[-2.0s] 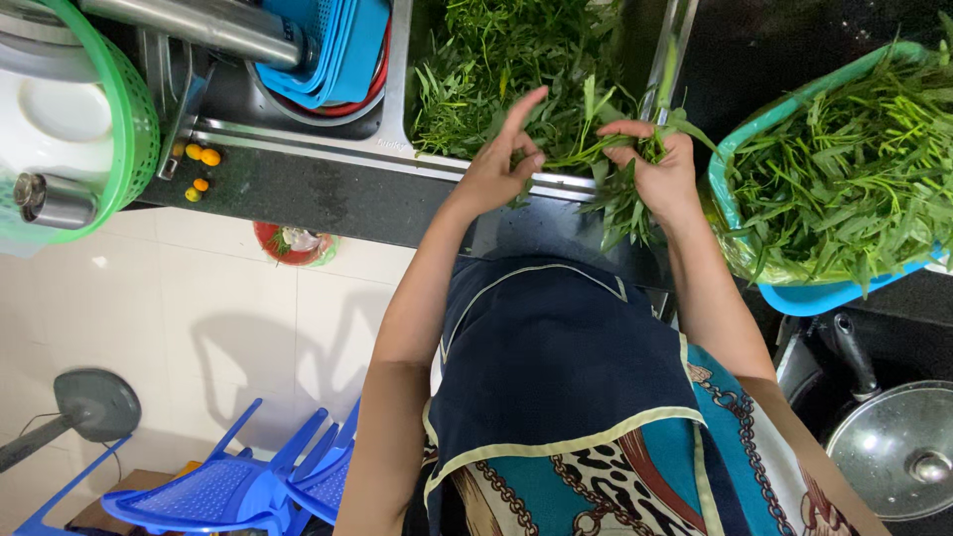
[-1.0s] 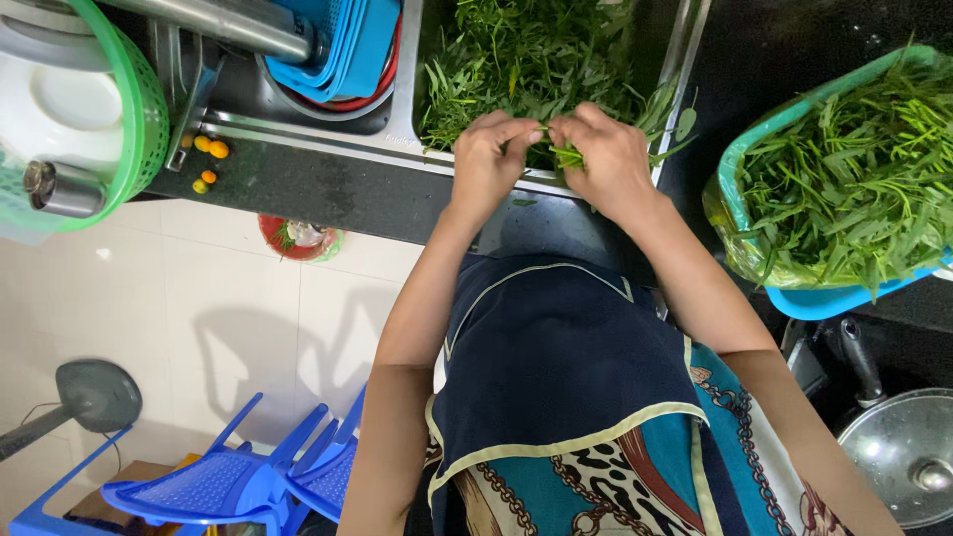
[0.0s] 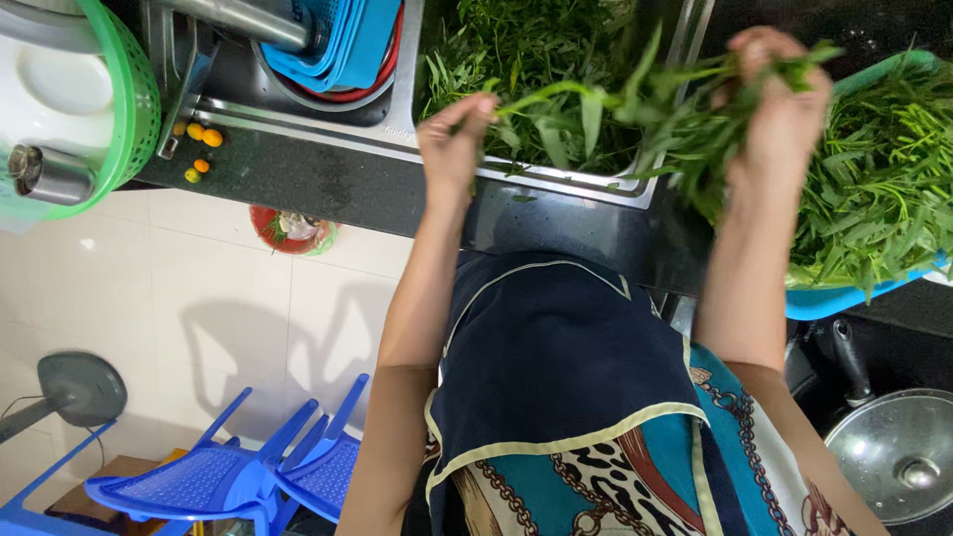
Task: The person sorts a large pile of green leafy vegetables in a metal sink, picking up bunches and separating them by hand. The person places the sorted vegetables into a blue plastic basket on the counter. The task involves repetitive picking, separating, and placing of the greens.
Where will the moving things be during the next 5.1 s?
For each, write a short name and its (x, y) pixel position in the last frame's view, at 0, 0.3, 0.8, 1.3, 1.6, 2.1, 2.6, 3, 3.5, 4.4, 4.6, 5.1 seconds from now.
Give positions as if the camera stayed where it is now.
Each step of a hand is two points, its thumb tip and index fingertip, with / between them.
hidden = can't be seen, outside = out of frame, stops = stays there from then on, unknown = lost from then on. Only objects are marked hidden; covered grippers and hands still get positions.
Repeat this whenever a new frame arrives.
bunch of leafy greens: (715, 116) (730, 141) (606, 152) (615, 163) (634, 155) (622, 174) (687, 157) (895, 168) hidden hidden hidden hidden
left hand: (487, 103)/(489, 96) (468, 93)/(473, 86) (539, 103)/(539, 93) (573, 148)/(576, 134) (559, 138)/(566, 126) (582, 176)/(588, 173) (538, 121)/(538, 111) (502, 134)/(499, 103) (599, 162)/(601, 157) (484, 143)/(478, 99) (495, 146)/(488, 118) (487, 110)/(485, 84)
right hand: (749, 37)/(743, 46) (718, 81)/(715, 90) (582, 111)/(580, 103) (588, 118)/(584, 122) (623, 108)/(614, 114) (611, 130)/(597, 138) (666, 93)/(664, 96) (871, 158)/(920, 125) (898, 170)/outside (597, 102)/(586, 89) (553, 65)/(542, 54) (546, 82)/(545, 75)

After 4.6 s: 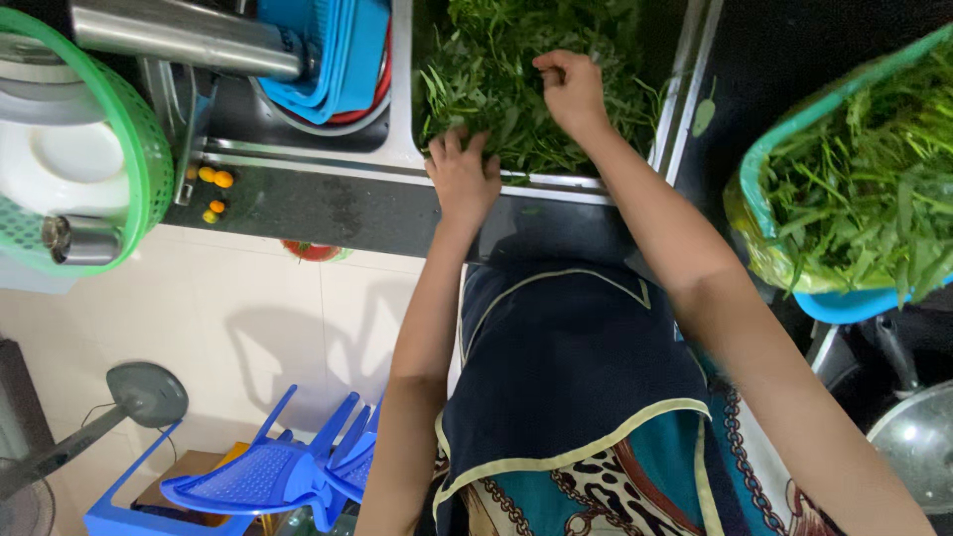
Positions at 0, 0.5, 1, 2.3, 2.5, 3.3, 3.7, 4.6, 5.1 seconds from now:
small leafy green sprig: hidden (540, 82) (563, 131) (577, 158) hidden hidden hidden hidden hidden
left hand: (493, 164)/(485, 136) (480, 132)/(476, 107) (533, 135)/(533, 130) (549, 167)/(555, 154) (537, 178)/(535, 181) (514, 168)/(499, 138) (487, 164)/(484, 143) (517, 67)/(519, 16) (488, 89)/(493, 77)
right hand: (551, 70)/(539, 58) (544, 89)/(543, 80) (584, 126)/(574, 125) (607, 132)/(602, 132) (572, 165)/(557, 156) (577, 62)/(575, 74) (543, 36)/(539, 40) (570, 56)/(579, 65) (579, 114)/(615, 78)

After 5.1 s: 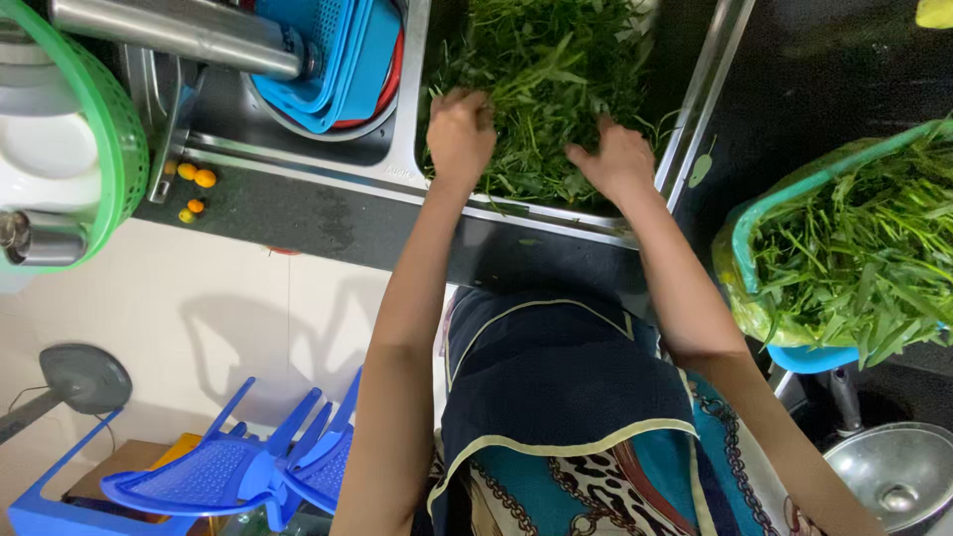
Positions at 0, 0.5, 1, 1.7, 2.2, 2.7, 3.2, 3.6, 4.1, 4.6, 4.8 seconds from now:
bunch of leafy greens: hidden hidden hidden hidden hidden (547, 185) (517, 180) (548, 175) (549, 173) (543, 179) (537, 180)
long leafy green stalk: (514, 89) (481, 109) (473, 128) (468, 143) (480, 144) (458, 150) (460, 152) (466, 144) (488, 168) (473, 166) (477, 160)
left hand: (481, 111)/(487, 101) (464, 156)/(467, 148) (467, 175)/(469, 174) (478, 152)/(474, 155) (470, 168)/(465, 168) (475, 161)/(471, 161) (482, 179)/(472, 176) (489, 170)/(474, 167) (486, 178)/(480, 170) (486, 172)/(484, 168) (491, 170)/(490, 167)
right hand: (566, 145)/(602, 114) (541, 178)/(538, 166) (494, 173)/(492, 168) (497, 158)/(493, 155) (505, 189)/(506, 178) (529, 161)/(522, 159) (493, 172)/(489, 168) (530, 145)/(525, 148) (531, 159)/(530, 155) (532, 169)/(517, 151) (520, 171)/(512, 161)

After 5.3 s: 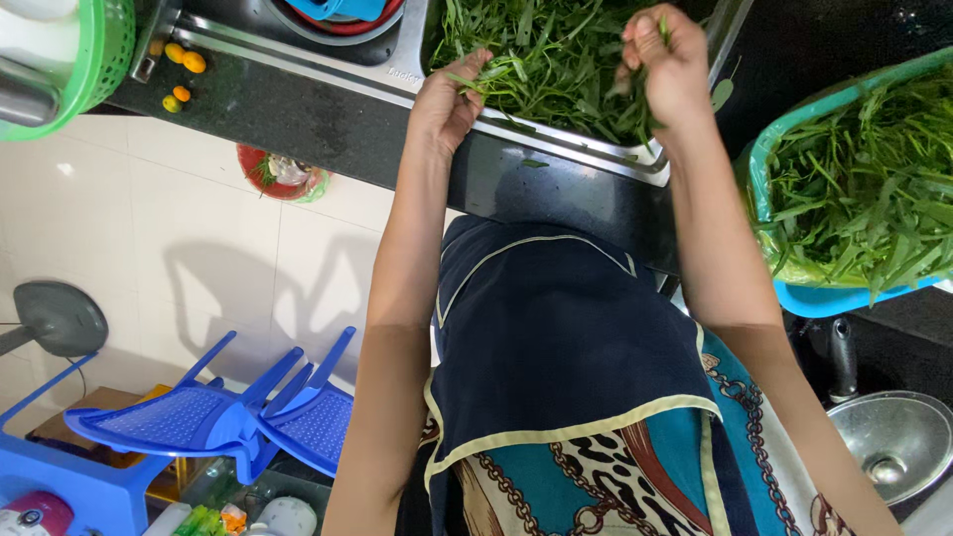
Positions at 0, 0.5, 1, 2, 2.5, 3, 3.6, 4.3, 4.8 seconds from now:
bunch of leafy greens: (643, 77) (609, 77) (622, 69) (608, 91) (637, 90) (574, 105) (632, 90) (568, 142) (619, 102)
thin leafy green stalk: hidden hidden hidden (537, 36) (524, 27) (537, 27) (548, 38) (522, 70) (530, 74)
left hand: (477, 54)/(484, 51) (481, 80)/(479, 66) (513, 87)/(516, 86) (514, 58)/(509, 65) (506, 51)/(507, 56) (517, 56)/(518, 61) (536, 60)/(535, 63) (513, 26)/(517, 32) (509, 28)/(512, 31)
right hand: (638, 15)/(626, 31) (583, 63)/(581, 56) (608, 44)/(608, 40) (584, 71)/(582, 57) (622, 76)/(622, 51) (557, 100)/(550, 77) (618, 44)/(614, 43) (529, 125)/(525, 117) (607, 62)/(601, 59)

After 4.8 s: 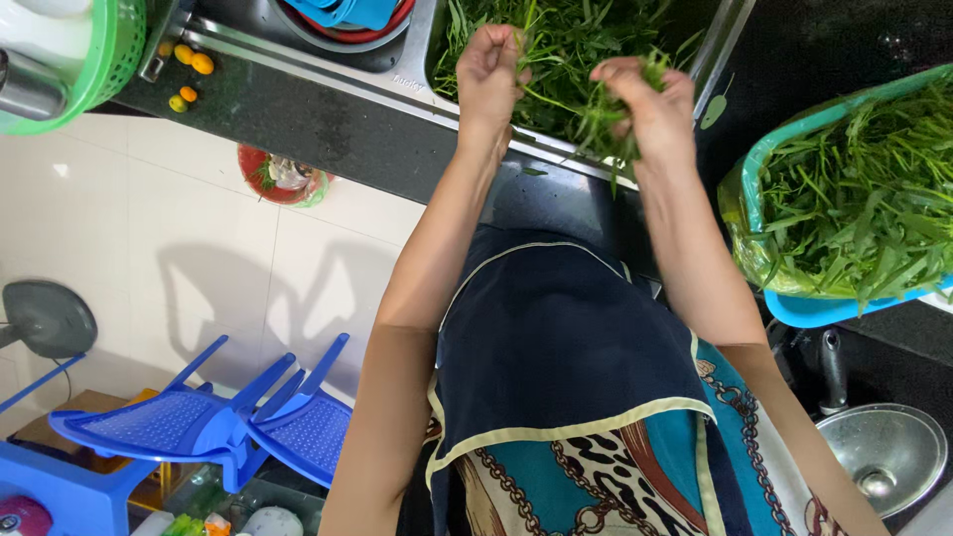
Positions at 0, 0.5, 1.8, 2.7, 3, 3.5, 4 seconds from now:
bunch of leafy greens: (619, 112) (625, 120) (671, 98) (644, 124) (614, 132) (569, 156) (643, 135)
left hand: (514, 38)/(516, 41) (559, 90)/(557, 67) (530, 99)/(506, 93) (536, 120)/(533, 103) (556, 138)/(558, 136) (543, 151)/(544, 147) (532, 93)/(545, 53)
right hand: (609, 73)/(603, 69) (617, 80)/(609, 77) (674, 50)/(666, 65) (609, 98)/(616, 101) (570, 111)/(570, 104) (565, 162)/(554, 142) (633, 91)/(626, 109)

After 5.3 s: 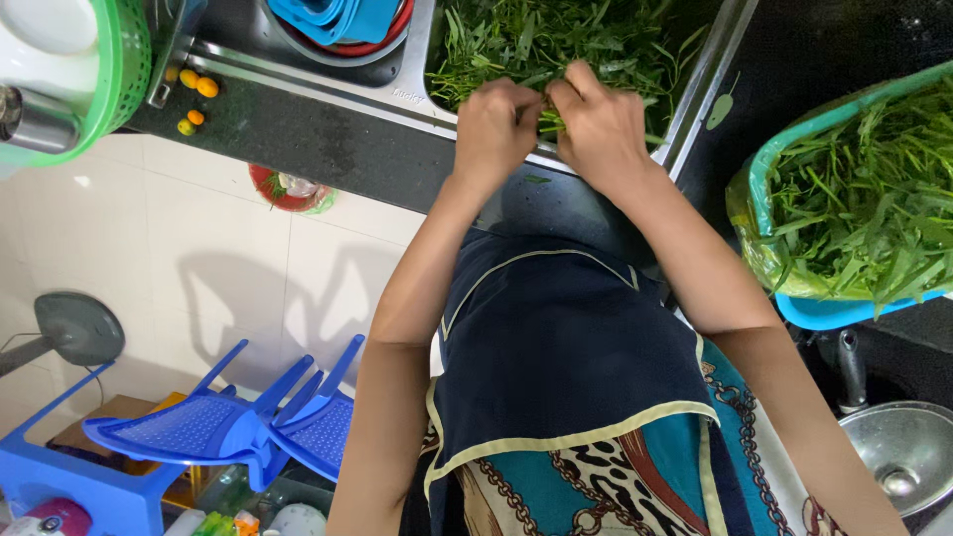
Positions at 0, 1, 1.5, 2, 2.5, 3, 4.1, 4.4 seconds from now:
bunch of leafy greens: (566, 122) (601, 32) (619, 60) (640, 72) (603, 58) (622, 73) (573, 141) (554, 128)
broad-leaved green stalk: hidden hidden hidden outside (587, 24) (542, 49) (530, 38) (517, 107)
left hand: (534, 106)/(536, 105) (502, 85)/(503, 64) (537, 66)/(533, 41) (493, 37)/(490, 33) (527, 101)/(501, 54) (504, 78)/(523, 98) (500, 93)/(505, 92) (517, 107)/(512, 107)
right hand: (570, 118)/(554, 92) (601, 36)/(595, 13) (603, 64)/(606, 28) (607, 65)/(616, 49) (558, 43)/(555, 43) (579, 49)/(596, 39) (542, 141)/(529, 77) (552, 127)/(527, 93)

